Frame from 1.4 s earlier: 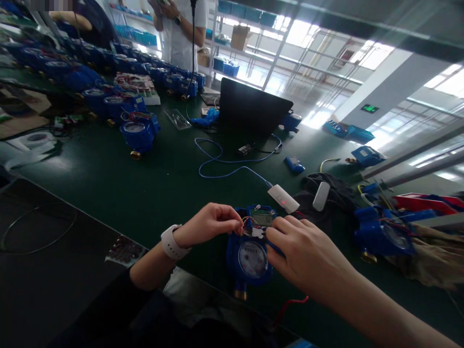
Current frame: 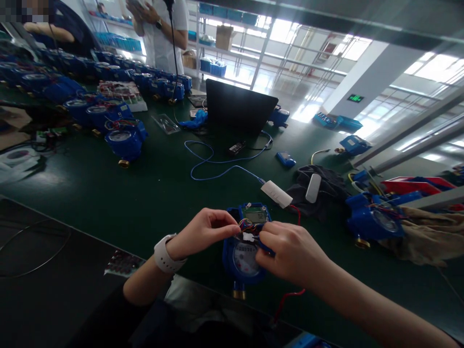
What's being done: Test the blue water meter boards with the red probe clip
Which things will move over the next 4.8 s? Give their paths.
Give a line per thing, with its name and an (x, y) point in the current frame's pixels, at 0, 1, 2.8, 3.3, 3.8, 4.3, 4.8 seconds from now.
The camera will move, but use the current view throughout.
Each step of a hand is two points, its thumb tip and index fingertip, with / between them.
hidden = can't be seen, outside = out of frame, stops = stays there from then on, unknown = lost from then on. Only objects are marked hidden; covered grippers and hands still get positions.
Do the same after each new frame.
blue water meter with open circuit board: (245, 249) (244, 250) hidden hidden (254, 238) (256, 225) (251, 232)
red probe clip with cable: (277, 315) (277, 315) hidden hidden (306, 205) (284, 210) hidden

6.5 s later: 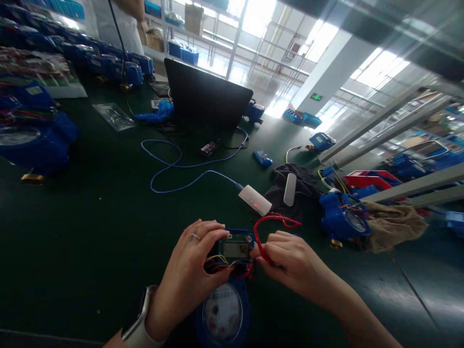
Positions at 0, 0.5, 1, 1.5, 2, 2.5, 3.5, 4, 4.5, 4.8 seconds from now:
red probe clip with cable: (267, 257) (270, 258) (269, 257) (293, 237) (262, 244) (259, 247) stops
left hand: (223, 260)/(229, 236) (220, 263)/(230, 246) (220, 265)/(233, 246) (218, 261)/(223, 237) stops
right hand: (258, 255)/(271, 272) (256, 258)/(260, 266) (254, 266)/(262, 269) (298, 232)/(284, 231) (258, 248)/(260, 242) (256, 251)/(258, 245) (252, 250)/(256, 245) stops

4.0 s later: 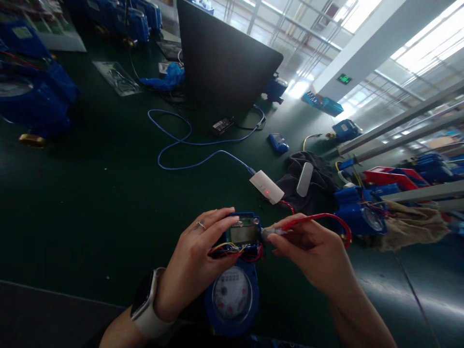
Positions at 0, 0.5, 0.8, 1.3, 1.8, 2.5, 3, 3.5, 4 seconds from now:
right hand: (266, 237)/(271, 232) (267, 236)/(272, 232) (267, 236)/(271, 232) (267, 237)/(271, 232) (266, 236)/(271, 232) (267, 236)/(272, 232) (266, 237)/(270, 234) (266, 236)/(271, 233) (279, 234)/(278, 227)

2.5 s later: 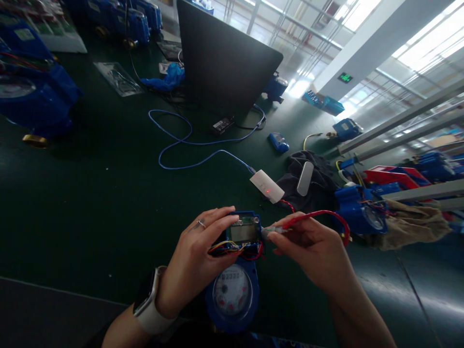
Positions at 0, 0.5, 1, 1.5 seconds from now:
right hand: (267, 234)/(272, 231) (266, 236)/(270, 232) (266, 235)/(270, 232) (279, 232)/(278, 226)

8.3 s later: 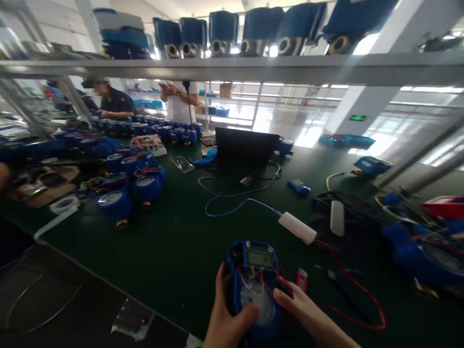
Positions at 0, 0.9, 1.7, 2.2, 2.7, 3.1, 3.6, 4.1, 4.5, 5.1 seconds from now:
red probe clip with cable: (328, 308) outside (319, 308) (310, 317) stops
blue-handled wire cutters: (342, 278) (342, 278) (342, 278) (337, 273) (343, 271) (352, 268) (286, 320) (278, 318) (278, 315) (333, 270)
left hand: (250, 300)/(222, 263) (249, 269)/(239, 237) (249, 279)/(242, 239) (233, 270)/(247, 264) (238, 284)/(243, 285) (248, 291)/(256, 289) (250, 288)/(254, 286) (248, 284)/(253, 285) (249, 288)/(256, 288) (241, 265)/(236, 243)
right hand: (271, 287)/(261, 283) outside (325, 310)/(323, 310) (349, 292)/(345, 289) unknown

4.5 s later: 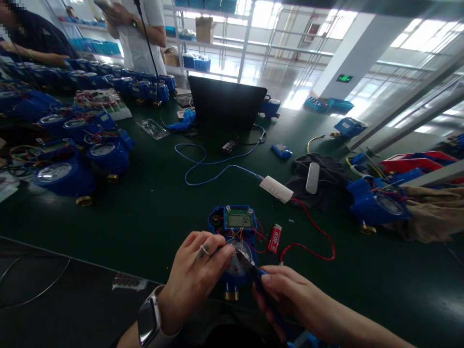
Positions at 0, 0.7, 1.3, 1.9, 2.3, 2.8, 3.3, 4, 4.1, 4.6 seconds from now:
blue water meter with open circuit board: (235, 248) (237, 248) (237, 248) (241, 253) stops
red probe clip with cable: (281, 261) (281, 261) (291, 258) (259, 213) (251, 212) (248, 214) stops
blue-handled wire cutters: (254, 272) (304, 223) (304, 225) hidden hidden hidden hidden hidden hidden hidden
left hand: (227, 251)/(234, 249) (219, 231)/(214, 211) (237, 229)/(233, 203) (239, 236)/(235, 209) stops
right hand: (257, 277)/(260, 295) (314, 236)/(310, 230) (281, 261)/(281, 258) (262, 220)/(265, 223) (258, 222)/(263, 225) (256, 224)/(261, 228) (256, 224)/(261, 226) (260, 222)/(264, 225) (262, 220)/(266, 222) (259, 222)/(262, 224)

